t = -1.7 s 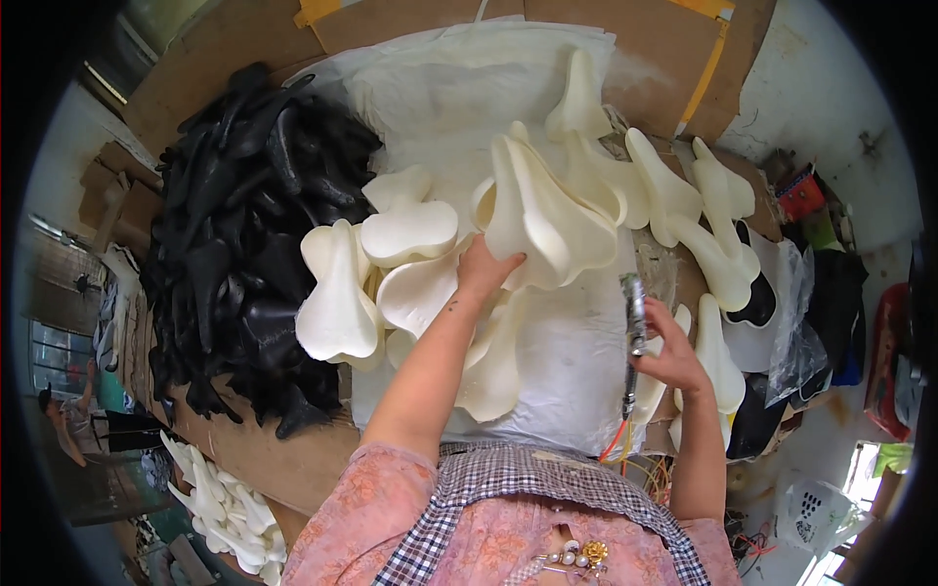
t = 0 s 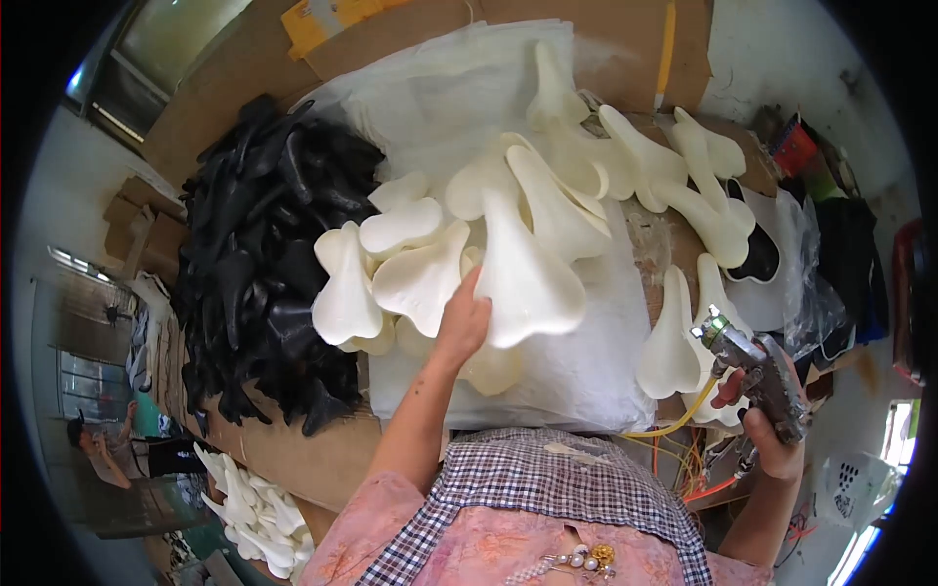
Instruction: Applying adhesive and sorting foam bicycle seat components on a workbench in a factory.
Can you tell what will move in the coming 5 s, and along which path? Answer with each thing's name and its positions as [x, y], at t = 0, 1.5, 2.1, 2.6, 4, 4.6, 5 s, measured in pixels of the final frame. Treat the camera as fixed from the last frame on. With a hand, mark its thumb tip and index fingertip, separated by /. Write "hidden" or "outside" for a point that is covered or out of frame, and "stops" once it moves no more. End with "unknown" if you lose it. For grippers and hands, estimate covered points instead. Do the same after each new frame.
metal spray gun: [753, 372] [746, 342] [756, 321] [696, 247] [718, 258] [740, 229] [776, 278]
white foam seat pad: [558, 209] [558, 209] [508, 127] [550, 302] stops
white foam seat pad: hidden hidden hidden [521, 155] [521, 155] [504, 173] [507, 205]
left hand: [485, 298]/[477, 264] [533, 212]/[522, 187] [489, 154]/[484, 135] [451, 201]/[449, 201] [428, 157]/[414, 151] [482, 205]/[473, 188] [494, 205]/[474, 183]
right hand: [743, 417]/[753, 343] [727, 375]/[745, 312] [742, 357]/[752, 294] [686, 275]/[684, 218] [711, 286]/[705, 235] [731, 261]/[724, 207] [765, 310]/[768, 256]

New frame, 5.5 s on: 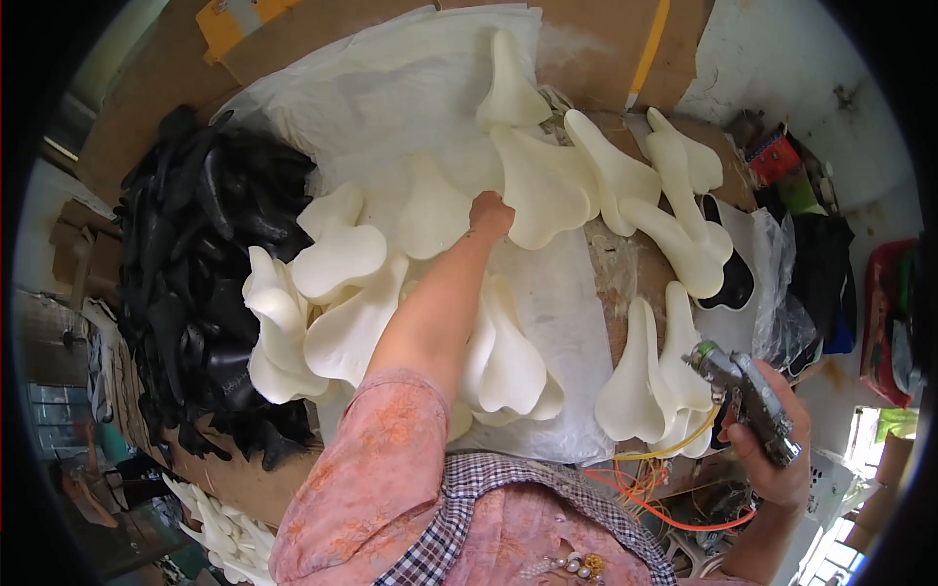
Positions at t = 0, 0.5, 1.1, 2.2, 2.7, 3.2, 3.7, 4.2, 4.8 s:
metal spray gun: [747, 396] [748, 322] [715, 283] [756, 370] [757, 368] [762, 405] [783, 445] [689, 563] [719, 559]
white foam seat pad: [510, 91] [510, 91] [505, 92] [412, 230] stops
white foam seat pad: [583, 182] [583, 182] [583, 182] [583, 182] [583, 182] [581, 128] [530, 184] [337, 236] [367, 302]
white foam seat pad: [616, 173] [616, 173] [616, 173] [616, 173] [616, 173] [618, 161] [571, 276] stops
white foam seat pad: [539, 190] [462, 255] [462, 255] hidden hidden hidden hidden hidden hidden
left hand: [507, 214]/[504, 211] [392, 234]/[381, 233] [482, 116]/[474, 100] [551, 170]/[528, 183] [510, 175]/[493, 165] [558, 142]/[551, 126] [484, 205]/[483, 166] [299, 276]/[295, 241] [355, 291]/[329, 261]
right hand: [733, 432]/[750, 365] [726, 355]/[756, 293] [701, 311]/[715, 259] [750, 398]/[754, 343] [749, 403]/[753, 340] [750, 439]/[760, 382] [770, 478]/[788, 406] outside/[692, 536] [701, 583]/[726, 530]

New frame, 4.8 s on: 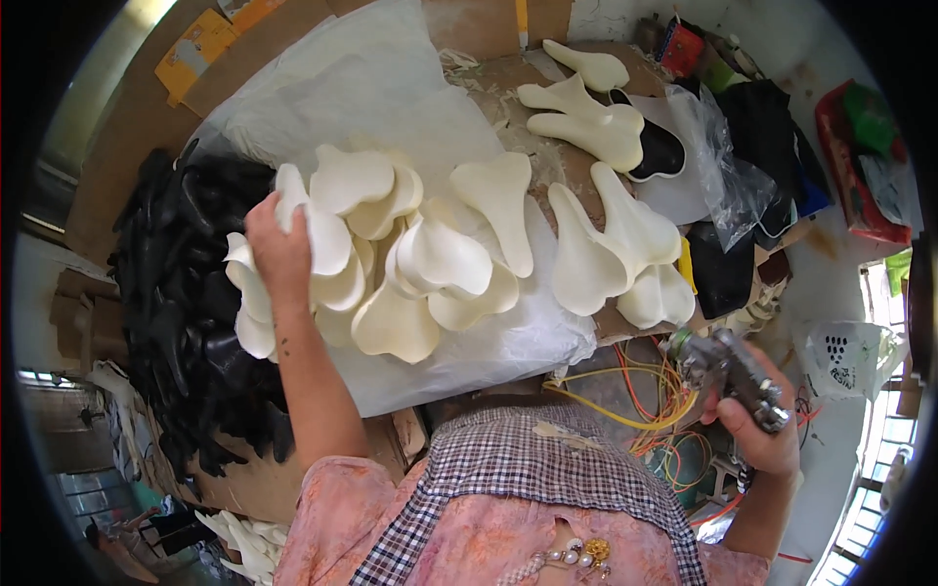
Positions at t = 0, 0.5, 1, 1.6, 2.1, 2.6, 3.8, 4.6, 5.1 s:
metal spray gun: [733, 375] [778, 295] [758, 307] [767, 347] [784, 336] [772, 337] [770, 371] [792, 213] [767, 231]
white foam seat pad: [561, 97] [561, 97] [561, 97] [561, 97] [561, 97] [561, 97] [561, 97] [544, 96] [543, 176]
white foam seat pad: [585, 261] [582, 237] [471, 172] [465, 173] [471, 190] stops
white foam seat pad: [636, 224] [636, 224] [636, 224] [636, 224] [636, 224] [585, 229] [376, 206] stops
left hand: [299, 208]/[278, 191] [549, 222]/[567, 203] [427, 169]/[426, 163] [417, 168]/[415, 170] [452, 154]/[433, 149] [598, 233]/[583, 196] [619, 229]/[599, 208] [530, 104]/[521, 103] [525, 199]/[500, 182]
right hand: [722, 410]/[725, 342] [781, 320]/[765, 270] [753, 340]/[745, 281] [764, 384]/[758, 319] [782, 371]/[778, 314] [764, 363]/[766, 311] [761, 403]/[765, 349] [802, 237]/[782, 198] [769, 261]/[751, 211]

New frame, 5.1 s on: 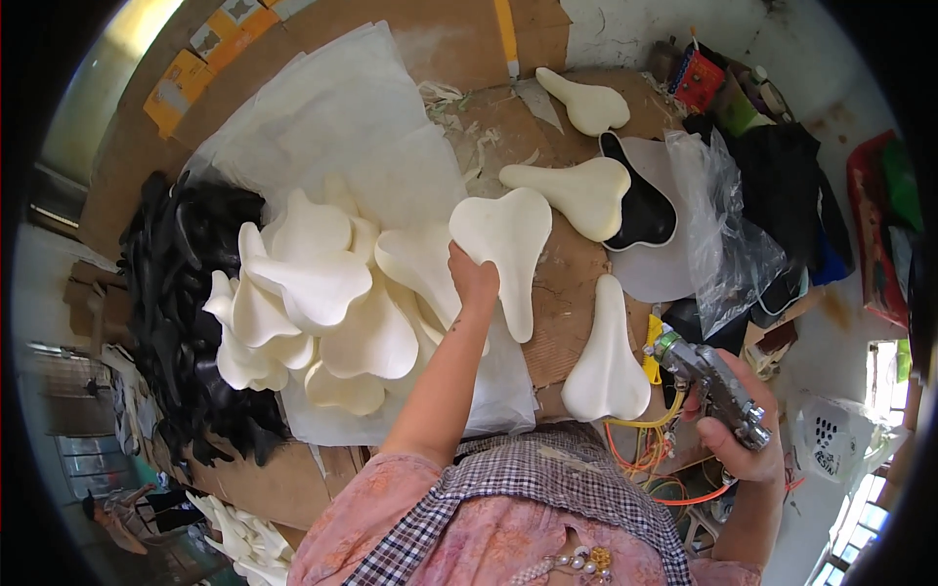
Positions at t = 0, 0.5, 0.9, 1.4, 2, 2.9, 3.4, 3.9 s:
metal spray gun: [717, 387] [740, 426] [750, 366] [781, 323] [763, 402] [718, 469] [726, 424] [728, 386]
yellowish foam seat pad: [580, 193] [580, 193] [580, 193] [580, 193] [580, 193] [580, 193] [579, 181] [479, 191]
white foam seat pad: [504, 242] [507, 250] [526, 254] stops
white foam seat pad: [589, 105] [589, 105] [589, 105] [573, 94] [462, 183] [341, 238] stops
white foam seat pad: [607, 363] [607, 363] [607, 363] [607, 363] [607, 363] [588, 338] [604, 334] [604, 334]
left hand: [485, 263]/[462, 242] [484, 260]/[460, 240] [530, 131]/[506, 116] [556, 117]/[544, 101] [414, 232]/[402, 193] [589, 293]/[552, 268] [614, 228]/[589, 177] [474, 240]/[448, 203]
right hand: [701, 430]/[709, 352] [718, 475]/[736, 394] [736, 395]/[746, 342] [778, 348]/[775, 302] [767, 451]/[765, 369] [700, 496]/[719, 442] [709, 451]/[727, 402] [716, 418]/[726, 359]

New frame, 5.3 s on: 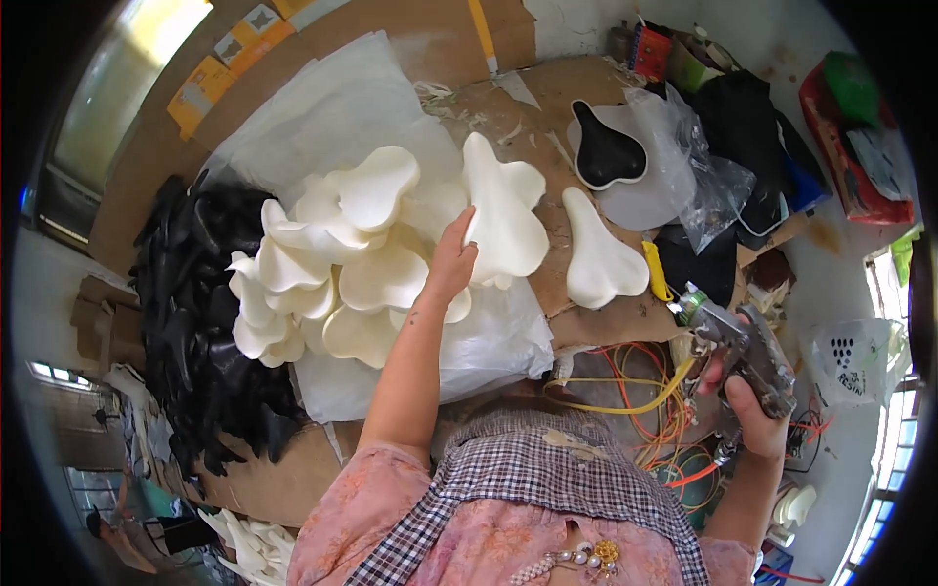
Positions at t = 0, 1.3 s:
metal spray gun: [743, 349] [538, 301]
left hand: [476, 249]/[476, 212] [346, 260]/[308, 241]
right hand: [725, 388]/[725, 321] [558, 301]/[557, 274]

